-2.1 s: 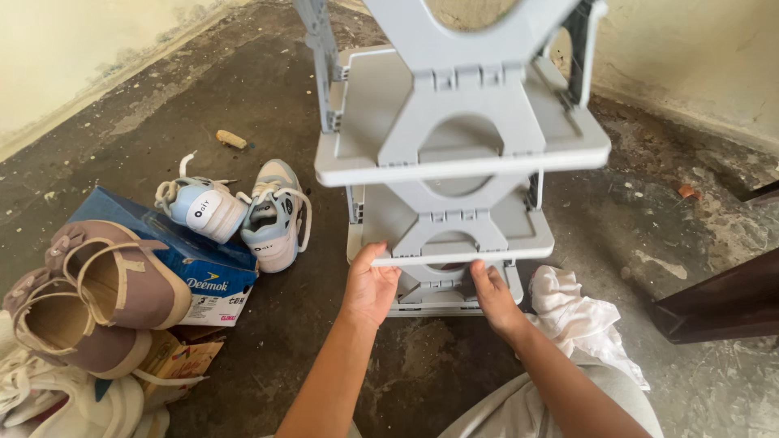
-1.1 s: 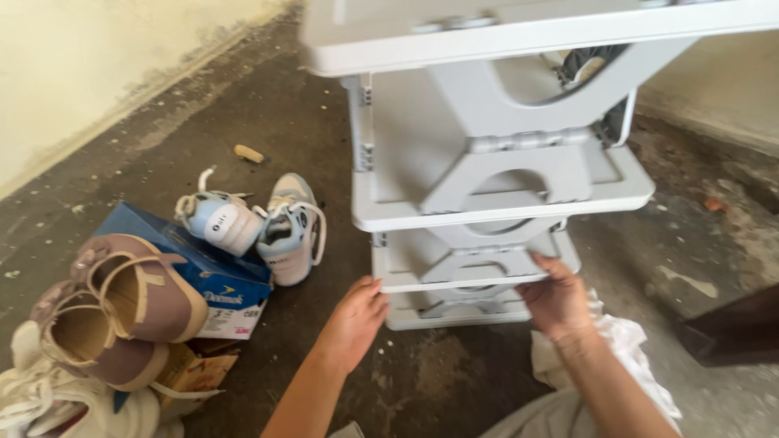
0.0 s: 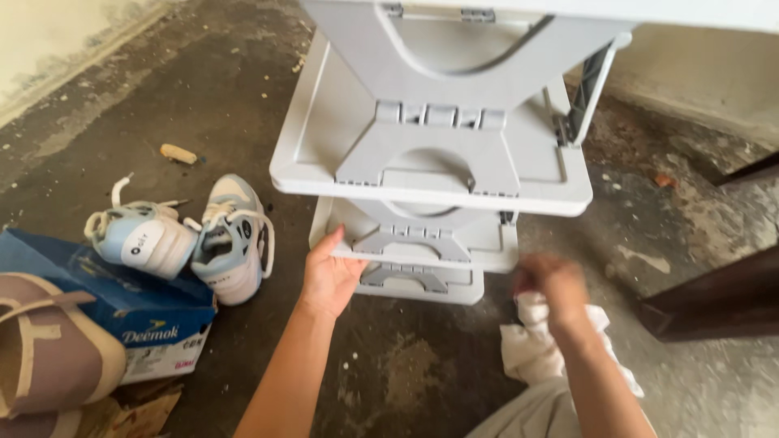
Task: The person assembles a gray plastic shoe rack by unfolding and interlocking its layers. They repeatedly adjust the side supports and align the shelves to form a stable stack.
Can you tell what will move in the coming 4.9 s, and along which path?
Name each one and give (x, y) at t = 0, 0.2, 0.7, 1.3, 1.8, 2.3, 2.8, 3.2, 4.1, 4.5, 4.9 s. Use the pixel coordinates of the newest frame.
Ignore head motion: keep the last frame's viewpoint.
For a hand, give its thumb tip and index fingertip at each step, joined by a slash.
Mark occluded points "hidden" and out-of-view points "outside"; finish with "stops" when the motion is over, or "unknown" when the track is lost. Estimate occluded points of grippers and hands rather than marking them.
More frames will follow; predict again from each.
gray plastic folding shoe rack: (432, 164) (434, 165) (433, 167) (441, 176) (441, 177) (437, 181) (433, 168) (439, 169) (418, 163) (440, 169) (422, 168)
left hand: (338, 228)/(354, 218) (340, 235)/(354, 222) (339, 243)/(351, 224) (342, 246)/(354, 231) (345, 247)/(357, 231) (374, 271)/(385, 279) (396, 276)/(391, 279) (396, 276)/(400, 279) (388, 273)/(394, 278) (397, 276)/(392, 292) (389, 275)/(394, 281)
right hand: (529, 257)/(519, 275) (488, 291)/(481, 269) (436, 268)/(426, 264) (440, 290)/(436, 276) (437, 295)/(430, 294) (452, 284)/(446, 268) (445, 275)/(434, 274) (450, 276)/(438, 271) (440, 274)/(427, 278) (446, 274)/(444, 292) (441, 278)/(434, 281)

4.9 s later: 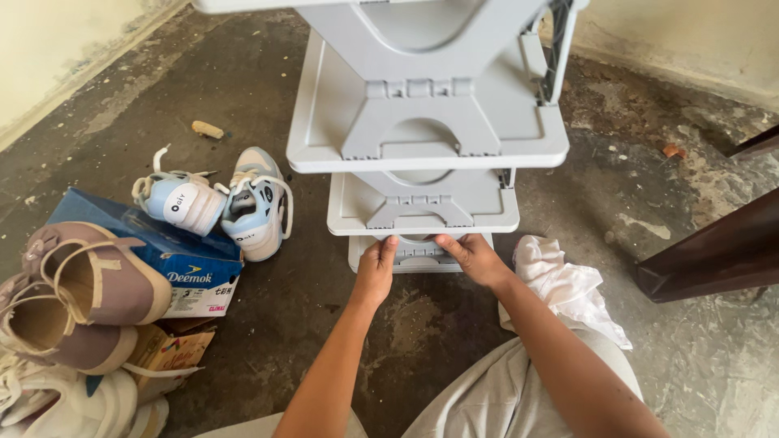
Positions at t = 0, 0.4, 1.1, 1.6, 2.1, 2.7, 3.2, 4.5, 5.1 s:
gray plastic folding shoe rack: (424, 137) (424, 141) (415, 135) (424, 136) (411, 130) (434, 127) (431, 133) (416, 110) (408, 117)
left hand: (393, 236)/(398, 244) (392, 236)/(396, 238) (388, 234)/(393, 231) (384, 247)/(379, 233) (325, 184)/(327, 177) (414, 260)/(394, 239) (419, 224)/(418, 221) (410, 237)/(396, 215) (319, 174)/(320, 177)
right hand: (440, 238)/(436, 244) (439, 237)/(433, 243) (439, 240)/(436, 244) (501, 221)/(490, 211) (479, 218)/(457, 229) (472, 201)/(470, 191) (471, 201)/(457, 207) (498, 198)/(478, 203) (460, 244)/(447, 242)

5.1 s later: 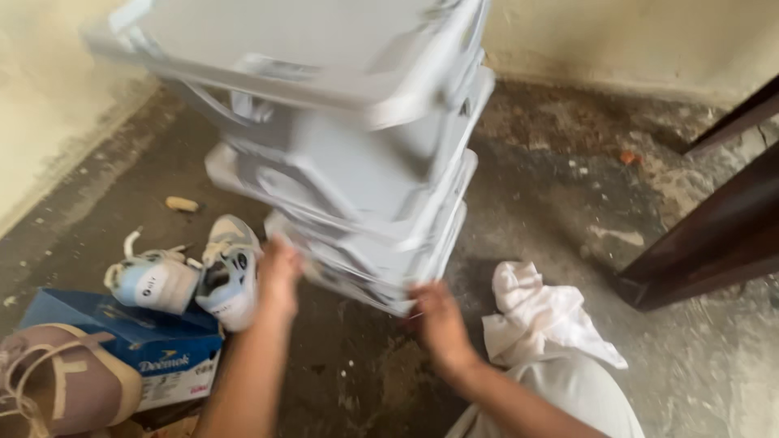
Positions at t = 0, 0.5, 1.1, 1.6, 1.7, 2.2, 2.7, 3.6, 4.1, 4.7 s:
gray plastic folding shoe rack: (359, 170) (396, 179) (355, 180) (365, 171) (371, 170) (371, 183) (372, 183) (379, 179) (388, 184) (388, 192)
left hand: (280, 235)/(284, 236) (393, 307)/(377, 289) (337, 282)/(349, 281) (351, 284)/(358, 288) (355, 284)/(362, 288) (348, 282)/(358, 291) (358, 290)/(356, 292) (350, 318)/(309, 296) (346, 308)/(313, 290) (378, 313)/(349, 295)
right hand: (423, 291)/(412, 289) (452, 245)/(447, 232) (404, 275)/(398, 284) (406, 273)/(396, 283) (406, 271)/(397, 282) (417, 270)/(408, 285) (419, 274)/(412, 272) (435, 238)/(429, 230) (442, 214)/(433, 201) (451, 179)/(437, 158)

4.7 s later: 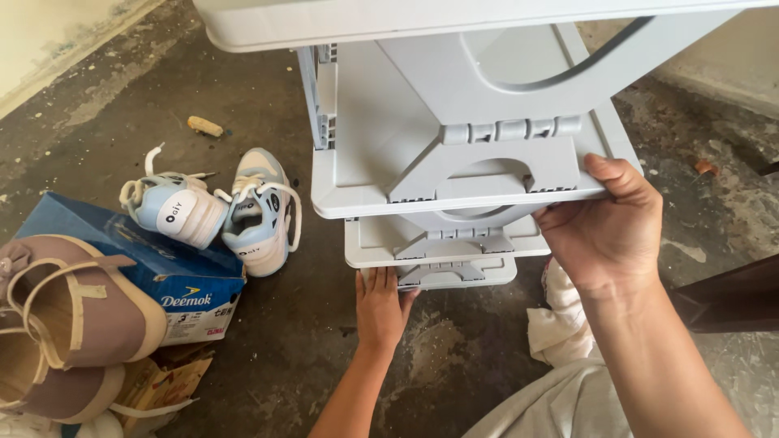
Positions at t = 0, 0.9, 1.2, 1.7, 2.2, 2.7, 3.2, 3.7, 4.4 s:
left hand: (418, 285)/(388, 261) (436, 269)/(426, 264) (442, 267)/(425, 268) (447, 268)/(439, 247) (434, 274)/(420, 244) (362, 231)/(377, 221) (365, 246)/(374, 223) (360, 247)/(366, 231) (361, 251)/(370, 228)
right hand: (595, 156)/(573, 127) (598, 151)/(578, 125) (600, 154)/(579, 123) (597, 155)/(576, 125) (595, 154)/(573, 121) (598, 151)/(577, 122) (597, 199)/(566, 204) (487, 254)/(479, 252) (483, 253)/(474, 253)

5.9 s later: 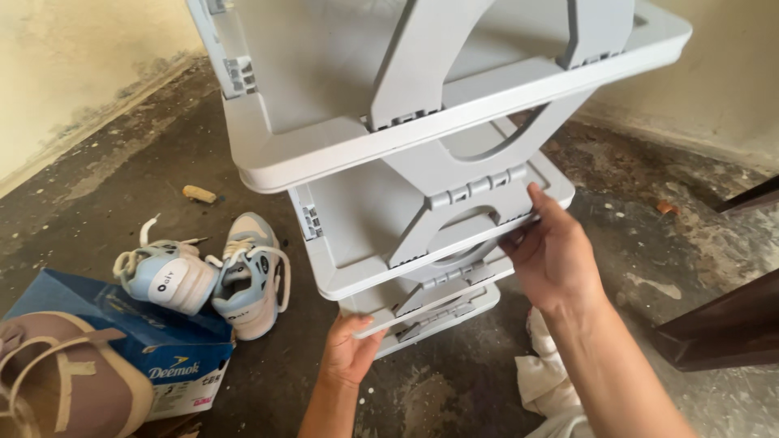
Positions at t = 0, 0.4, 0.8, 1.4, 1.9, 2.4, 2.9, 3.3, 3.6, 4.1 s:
gray plastic folding shoe rack: (444, 189) (430, 183) (406, 175) (411, 188) (417, 208) (416, 205) (404, 189) (410, 196) (410, 192) (426, 192)
left hand: (372, 320)/(371, 286) (343, 292)/(343, 308) (304, 268)/(328, 261) (335, 274)/(347, 261) (340, 285)/(352, 272) (345, 288)/(357, 278) (348, 288)/(359, 274) (352, 289)/(363, 275) (357, 291)/(367, 276) (407, 314)/(400, 310)
right hand: (540, 188)/(517, 190) (550, 148)/(542, 142) (546, 107)/(513, 102) (525, 92)/(503, 98) (509, 309)/(495, 313) (442, 305)/(436, 306) (445, 295)/(445, 291) (449, 300)/(448, 299) (452, 296)/(449, 292) (465, 295)/(455, 285)

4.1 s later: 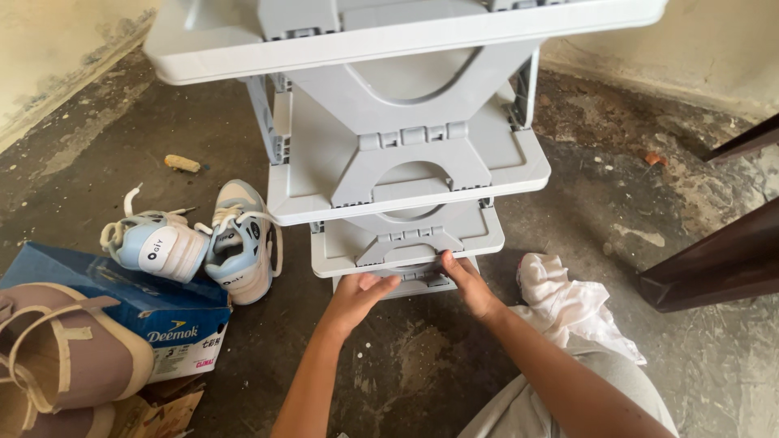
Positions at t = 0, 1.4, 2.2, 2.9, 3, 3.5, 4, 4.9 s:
gray plastic folding shoe rack: (408, 156) (399, 151) (398, 143) (423, 161) (419, 155) (417, 152) (422, 162) (413, 164)
left hand: (394, 276)/(388, 274) (286, 265)/(288, 254) (313, 206)/(328, 212) (339, 238)/(341, 234) (336, 240)/(339, 229) (336, 241)/(366, 238) (345, 247)/(376, 264) (341, 252)/(373, 248)
right hand: (450, 255)/(443, 249) (481, 232)/(454, 226) (494, 133)/(481, 148) (416, 261)/(427, 244) (427, 254)/(434, 252) (435, 252)/(432, 256) (438, 256)/(448, 258) (434, 257)/(427, 251)

